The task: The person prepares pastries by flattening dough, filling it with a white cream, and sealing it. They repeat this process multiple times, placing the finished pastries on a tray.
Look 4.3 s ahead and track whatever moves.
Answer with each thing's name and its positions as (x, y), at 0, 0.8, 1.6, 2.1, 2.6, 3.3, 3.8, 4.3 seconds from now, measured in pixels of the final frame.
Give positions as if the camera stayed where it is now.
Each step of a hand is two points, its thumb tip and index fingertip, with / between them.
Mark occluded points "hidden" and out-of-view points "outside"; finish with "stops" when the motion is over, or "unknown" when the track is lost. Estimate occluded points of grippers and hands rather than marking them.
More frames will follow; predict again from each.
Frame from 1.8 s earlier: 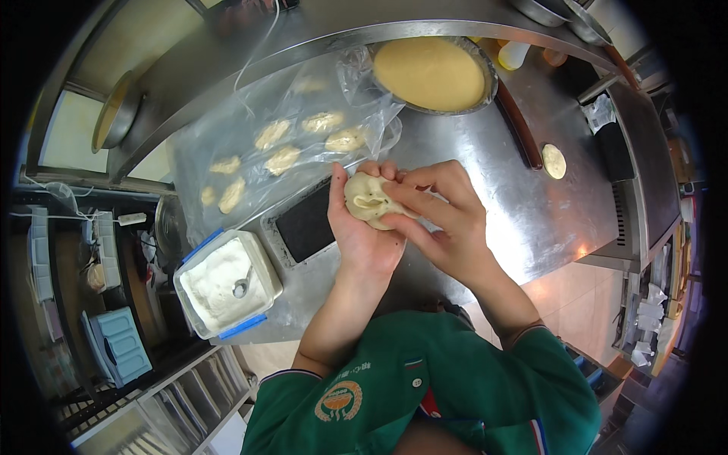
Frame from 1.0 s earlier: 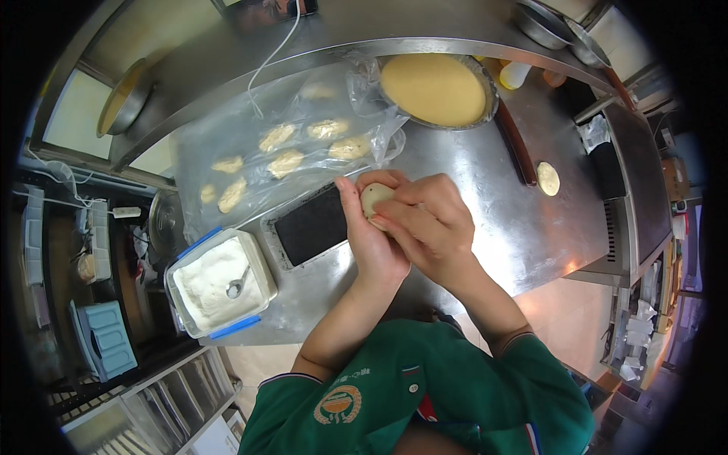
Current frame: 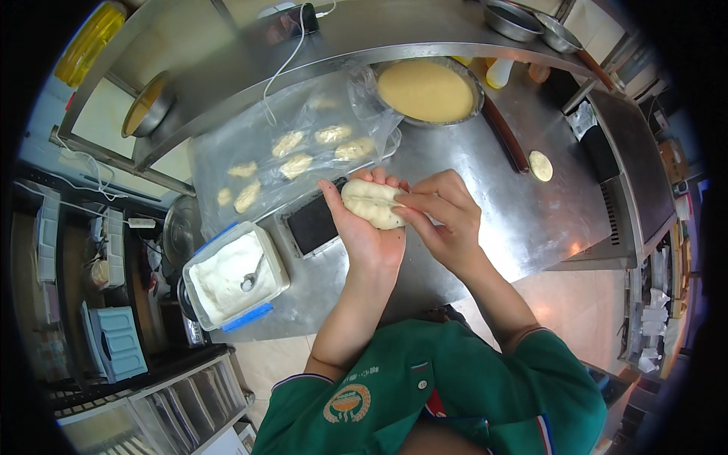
oval filled dough pastry: (374, 204) (405, 252) (382, 256) (399, 233) (399, 204) (311, 202) (319, 215) (388, 179)
left hand: (318, 183)/(363, 186) (340, 228)/(390, 191) (366, 262)/(395, 221) (363, 260)/(357, 227) (347, 276)/(345, 265) (335, 221)/(301, 202) (313, 242)/(293, 229) (293, 172)/(291, 171)
right hand: (400, 216)/(400, 198) (393, 263)/(374, 224) (404, 278)/(380, 228) (402, 248)/(395, 221) (396, 217)/(399, 210) (320, 214)/(317, 200) (324, 220)/(318, 207) (392, 191)/(389, 175)

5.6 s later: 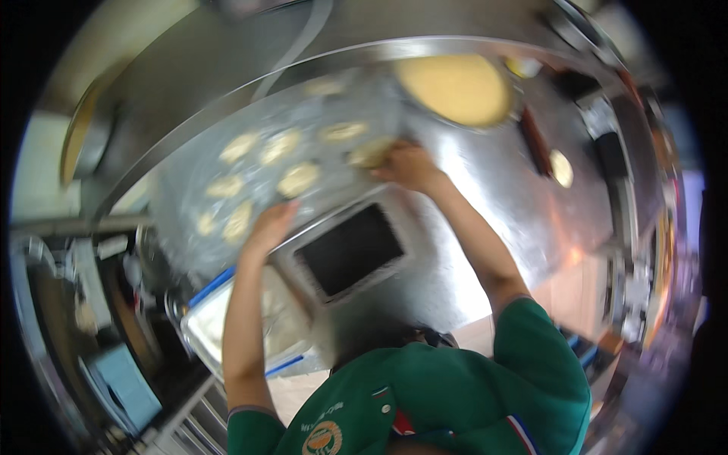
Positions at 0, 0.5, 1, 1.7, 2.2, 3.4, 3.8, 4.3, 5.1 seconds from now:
round dough disc: (561, 168) (543, 157) (549, 193) (449, 261) (442, 259) (454, 265) (435, 307) (467, 265) (462, 257)
left hand: (296, 206)/(288, 214) (371, 285)/(373, 247) (447, 263)/(441, 236) (445, 272)/(440, 238) (413, 269)/(408, 259) (442, 259)/(438, 251) (426, 303)/(424, 287) (434, 268)/(435, 242) (469, 269)/(467, 238)
right hand: (379, 172)/(390, 160) (552, 155)/(557, 162) (546, 191)/(548, 168) (445, 272)/(446, 235) (436, 312)/(436, 271) (465, 207)/(491, 174) (421, 256)/(404, 234) (478, 273)/(467, 262) (493, 263)/(504, 217)

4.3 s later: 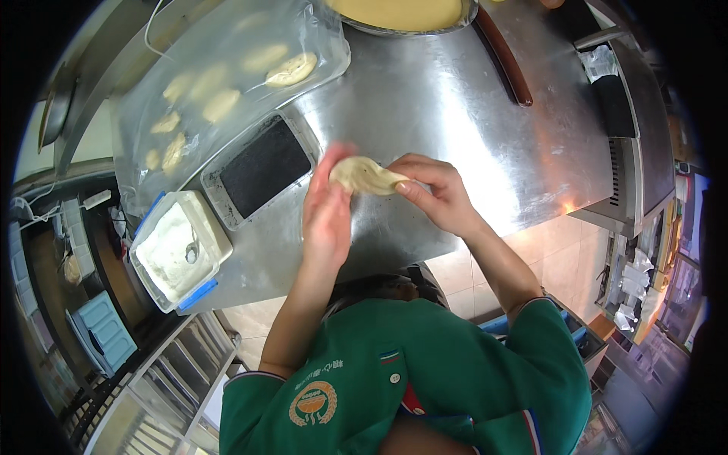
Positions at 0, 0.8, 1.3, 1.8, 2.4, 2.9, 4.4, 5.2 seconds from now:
round dough disc: (366, 176) (382, 176) (381, 177) (366, 190) (158, 294) (156, 293) (150, 287) (155, 267)
metal spoon: (192, 245) (192, 245) (192, 245) (192, 245) (191, 250) (170, 264) (172, 257) (122, 282)
left hand: (326, 179)/(342, 153) (404, 198)/(398, 157) (373, 180)/(366, 177) (319, 178)/(364, 176) (140, 293)/(145, 268) (141, 291)/(145, 271) (137, 287)/(136, 265) (141, 262)/(139, 244)
right hand: (392, 194)/(379, 178) (426, 188)/(448, 135) (380, 206)/(396, 156) (370, 225)/(373, 185) (207, 234)/(205, 228) (175, 249)/(180, 248) (179, 240)/(184, 240) (149, 298)/(146, 289)

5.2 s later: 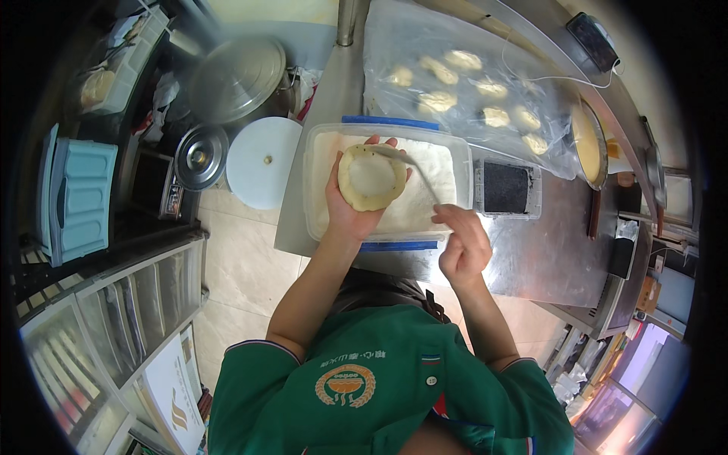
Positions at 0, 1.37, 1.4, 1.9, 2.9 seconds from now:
round dough disc: (371, 177) (367, 185) (373, 187) (499, 225) (545, 230)
metal spoon: (413, 166) (431, 196) stops
left hand: (340, 154)/(375, 136) (341, 158)/(375, 144) (348, 160)/(383, 147) (488, 195)/(513, 197) (540, 212)/(551, 210)
right hand: (457, 221)/(447, 207) (449, 204)/(459, 193) (455, 205)/(464, 195) (521, 230)/(525, 225) (559, 226)/(563, 222)

